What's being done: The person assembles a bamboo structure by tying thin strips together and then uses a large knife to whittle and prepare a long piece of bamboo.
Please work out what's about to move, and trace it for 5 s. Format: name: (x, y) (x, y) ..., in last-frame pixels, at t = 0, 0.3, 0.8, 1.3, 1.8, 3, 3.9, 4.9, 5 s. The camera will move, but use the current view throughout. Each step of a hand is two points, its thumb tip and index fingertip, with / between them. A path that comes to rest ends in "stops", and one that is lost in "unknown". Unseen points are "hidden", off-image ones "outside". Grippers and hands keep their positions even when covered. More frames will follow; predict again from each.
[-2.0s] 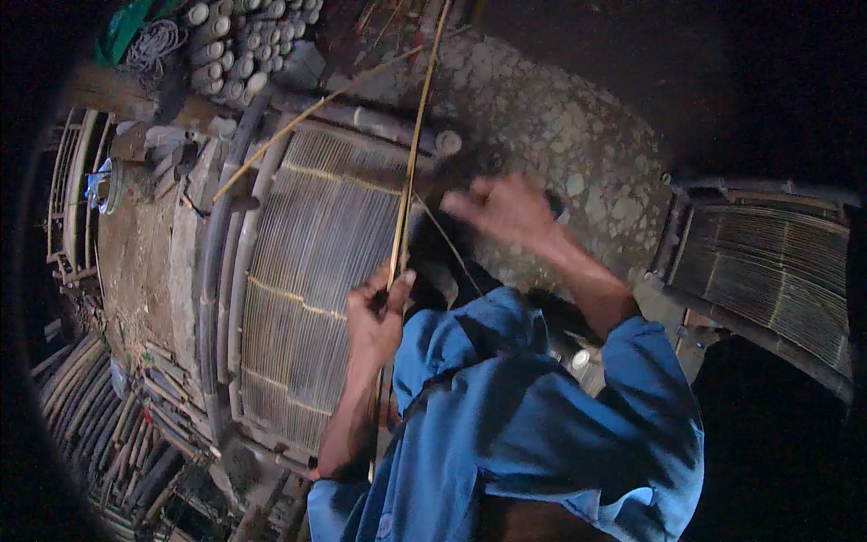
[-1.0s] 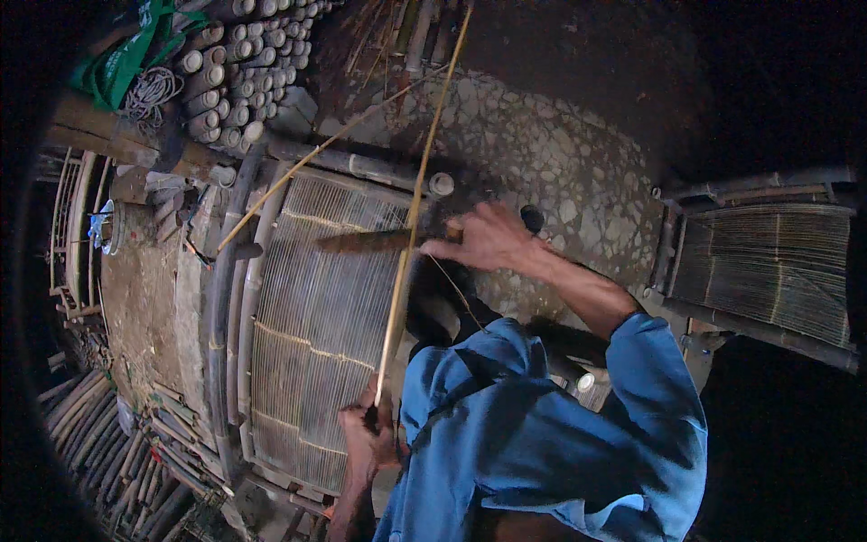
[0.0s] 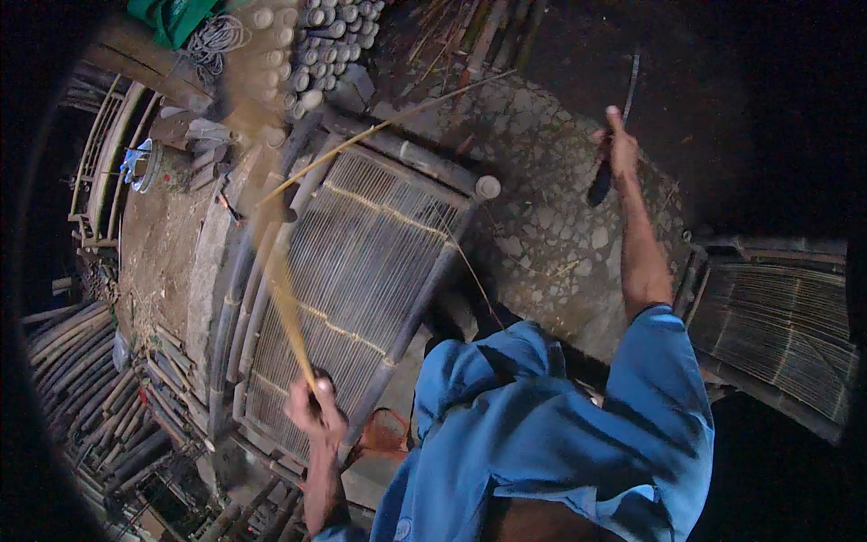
long split bamboo strip: (287, 312) (223, 357) (304, 386) (398, 325) (400, 293) (419, 284) (414, 290) (400, 302) (397, 311)
large knife with dark handle: (622, 125) (486, 223) (425, 233) (450, 186) (425, 283) (506, 206) (413, 348) (428, 307) (427, 324)
left hand: (320, 382)/(320, 375) (244, 345)/(255, 334) (333, 352)/(344, 349) (384, 365)/(387, 354) (386, 330)/(403, 332) (384, 381)/(394, 374) (402, 368)/(407, 372) (392, 363)/(402, 340) (388, 378)/(397, 354)
right hand: (611, 110)/(598, 141) (485, 213)/(490, 231) (416, 272)/(412, 296) (429, 199)/(438, 218) (424, 315)/(459, 304) (502, 212)/(521, 225) (422, 367)/(448, 342) (436, 327)/(464, 318) (445, 318)/(471, 312)

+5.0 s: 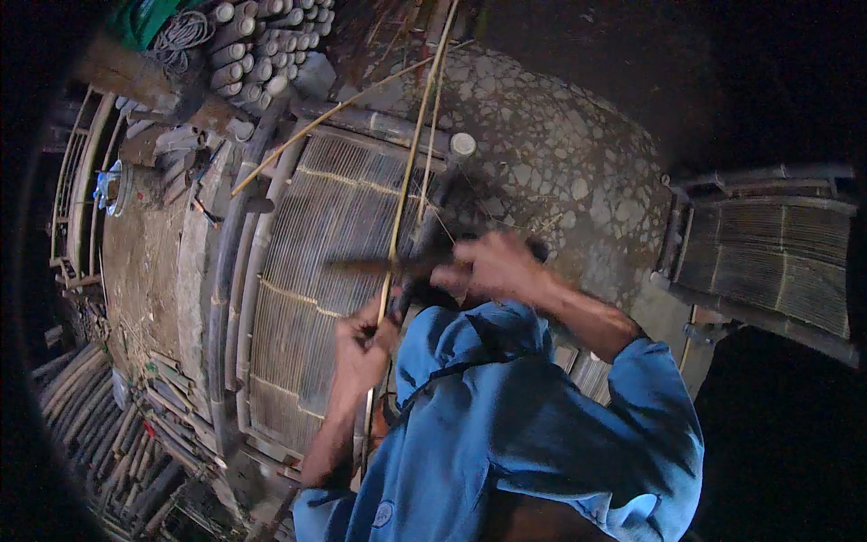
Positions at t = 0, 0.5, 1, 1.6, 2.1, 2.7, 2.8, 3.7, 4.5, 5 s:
long split bamboo strip: (394, 251) (448, 260) (408, 227) (434, 227) (441, 232) (425, 232) (428, 216) (435, 204) (431, 259) (414, 231)
large knife with dark handle: (427, 264) (482, 176) (436, 188) (482, 166) (535, 108) (571, 86) (534, 132) (471, 165) (550, 96) (568, 103)
left hand: (393, 325)/(399, 298) (389, 396)/(395, 374) (405, 264)/(413, 264) (415, 307)/(419, 300) (400, 378)/(404, 368) (373, 368)/(373, 363) (391, 322)/(392, 319) (410, 287)/(420, 280) (370, 422)/(370, 410) (367, 380)/(373, 388)
right hand: (446, 251)/(471, 248) (479, 187)/(481, 205) (440, 210)/(460, 206) (468, 178)/(493, 178) (537, 105)/(557, 125) (581, 90)/(587, 118) (536, 125)/(543, 147) (470, 190)/(493, 193) (543, 97)/(563, 122) (562, 102)/(571, 131)

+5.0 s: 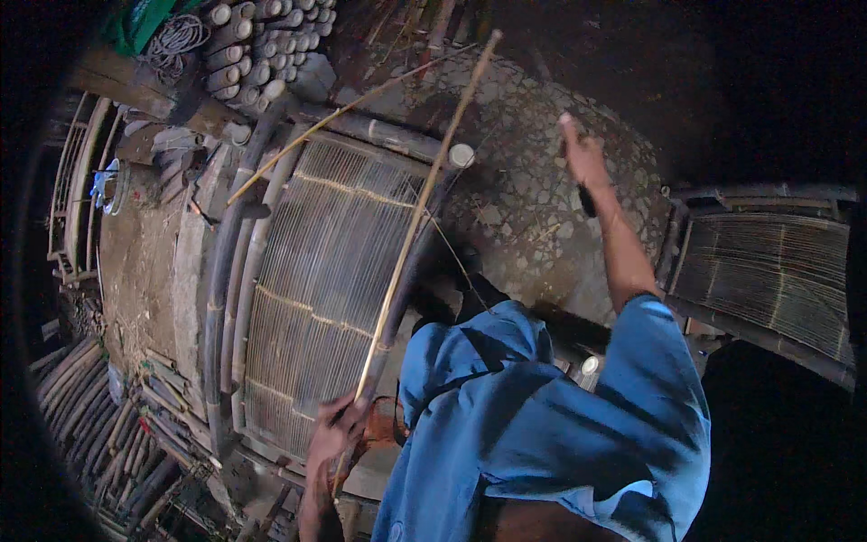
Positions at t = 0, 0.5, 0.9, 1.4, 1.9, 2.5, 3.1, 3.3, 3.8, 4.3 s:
long split bamboo strip: (404, 257) (424, 238) (417, 265) (444, 276) (414, 211) (416, 221) (441, 259) (425, 254) (409, 274) (130, 381)
large knife with dark handle: (564, 122) (450, 208) (436, 245) (548, 96) (431, 237) (431, 230) (561, 84) (506, 135) (529, 133) (556, 153)
left hand: (359, 405)/(365, 411) (411, 315)/(422, 285) (404, 345)/(415, 314) (376, 438)/(384, 427) (402, 281)/(413, 286) (392, 328)/(400, 316) (369, 419)/(372, 406) (360, 409)/(361, 402) (352, 380)/(355, 381) (140, 367)/(125, 353)
right hand: (558, 123)/(566, 151) (453, 237)/(477, 241) (450, 239)/(480, 233) (555, 101)/(577, 111) (443, 246)/(466, 233) (446, 241)/(471, 222) (552, 92)/(572, 114) (522, 142)/(542, 145) (547, 133)/(566, 134) (545, 155)/(551, 166)

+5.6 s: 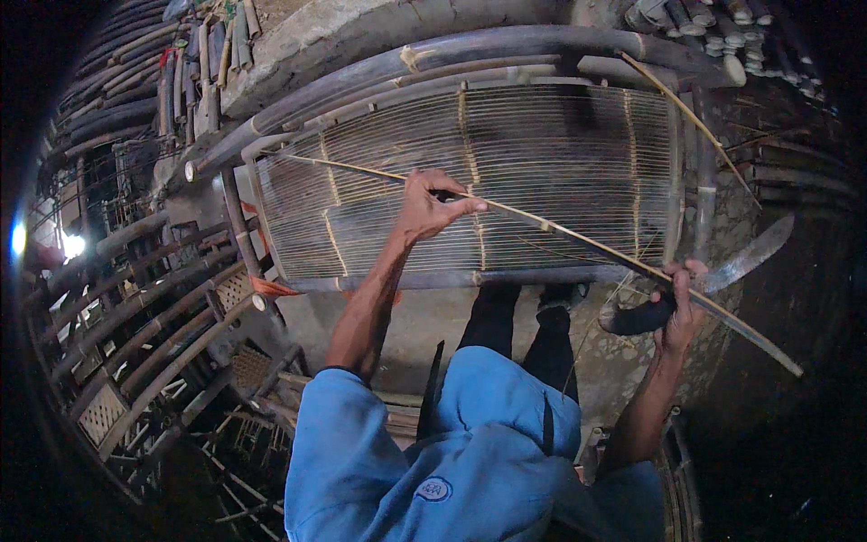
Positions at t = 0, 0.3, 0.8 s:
long split bamboo strip: (535, 220) (511, 188) (492, 179)
large knife with dark handle: (707, 282) (690, 240) (666, 219)
left hand: (483, 208)/(466, 195) (450, 179)/(435, 174) (424, 172)/(412, 172)
right hand: (684, 275)/(687, 262) (652, 231)/(661, 225) (626, 210)/(636, 207)

